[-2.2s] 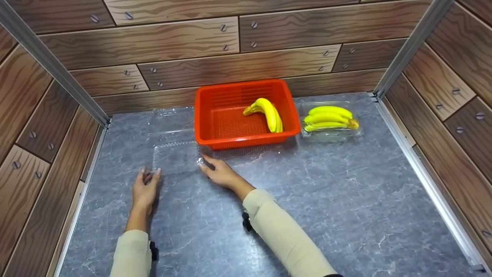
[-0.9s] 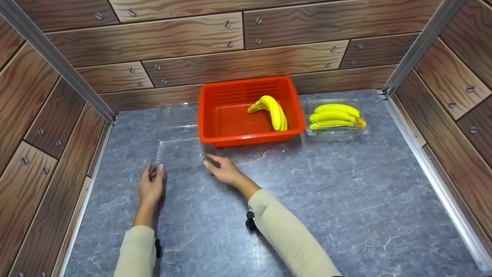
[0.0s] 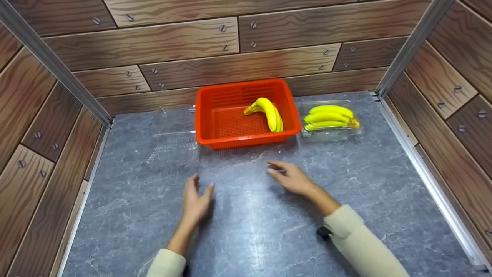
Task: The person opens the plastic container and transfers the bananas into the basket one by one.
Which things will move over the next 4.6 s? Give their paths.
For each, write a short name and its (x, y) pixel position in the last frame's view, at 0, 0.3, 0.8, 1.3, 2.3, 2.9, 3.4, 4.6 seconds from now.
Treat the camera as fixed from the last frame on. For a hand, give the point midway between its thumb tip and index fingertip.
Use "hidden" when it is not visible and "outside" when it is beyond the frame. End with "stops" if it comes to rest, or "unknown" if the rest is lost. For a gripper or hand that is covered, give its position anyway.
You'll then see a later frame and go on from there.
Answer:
clear plastic clamshell container: (331, 121) (331, 121) (331, 121) (331, 121) (329, 121) (334, 128) (335, 144) (302, 169)
bunch of yellow bananas: (330, 118) (330, 118) (330, 118) (330, 118) (329, 118) (334, 125) (335, 141) (305, 165)
left hand: (213, 181) (234, 180) (249, 176) (287, 163) (316, 146) (318, 153) (315, 164) (284, 181)
right hand: (274, 169) (304, 160) (334, 146) (360, 130) (357, 122) (362, 129) (362, 146) (331, 173)

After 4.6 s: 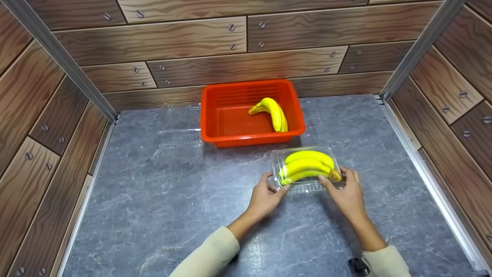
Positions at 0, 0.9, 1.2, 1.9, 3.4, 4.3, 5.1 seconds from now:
left hand: (288, 181) (299, 174) (310, 172) unknown

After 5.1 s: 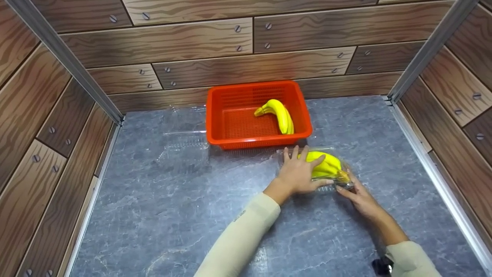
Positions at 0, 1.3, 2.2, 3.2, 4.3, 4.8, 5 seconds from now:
left hand: (334, 171) (322, 174) (317, 174) (317, 170) (319, 163) stops

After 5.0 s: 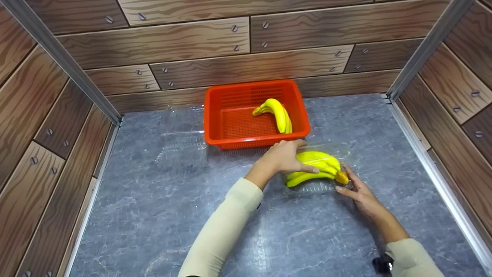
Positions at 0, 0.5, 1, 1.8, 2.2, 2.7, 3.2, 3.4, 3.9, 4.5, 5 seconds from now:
left hand: (317, 160) (317, 152) (309, 135) (284, 120) (284, 126) (303, 157) (317, 178) stops

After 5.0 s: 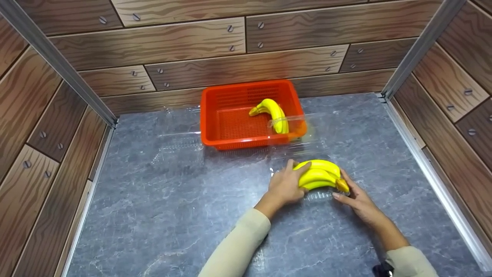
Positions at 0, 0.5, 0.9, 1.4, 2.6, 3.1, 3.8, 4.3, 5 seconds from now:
bunch of yellow bananas: (315, 175) (315, 175) (316, 173) (314, 162) (265, 149) (241, 133) (241, 106) (246, 107) (243, 122)
left hand: (315, 178) (315, 177) (316, 175) (311, 167) (265, 154) (243, 140) (239, 116) (245, 115) (244, 125)

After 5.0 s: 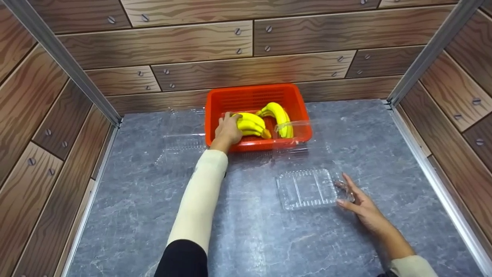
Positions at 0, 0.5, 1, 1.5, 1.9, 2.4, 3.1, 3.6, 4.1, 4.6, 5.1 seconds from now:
clear plastic clamshell container: (310, 170) (310, 170) (309, 170) (311, 169) (316, 170) (334, 172) (348, 164) (348, 157) (344, 157) (341, 154) (334, 147)
left hand: (248, 128) (247, 128) (247, 128) (262, 141) (292, 167) (309, 165) (324, 157) (322, 158) (321, 159) (319, 160) (320, 166)
right hand: (345, 188) (345, 188) (345, 189) (344, 188) (348, 190) (363, 189) (380, 187) (379, 184) (379, 180) (380, 180) (372, 171)

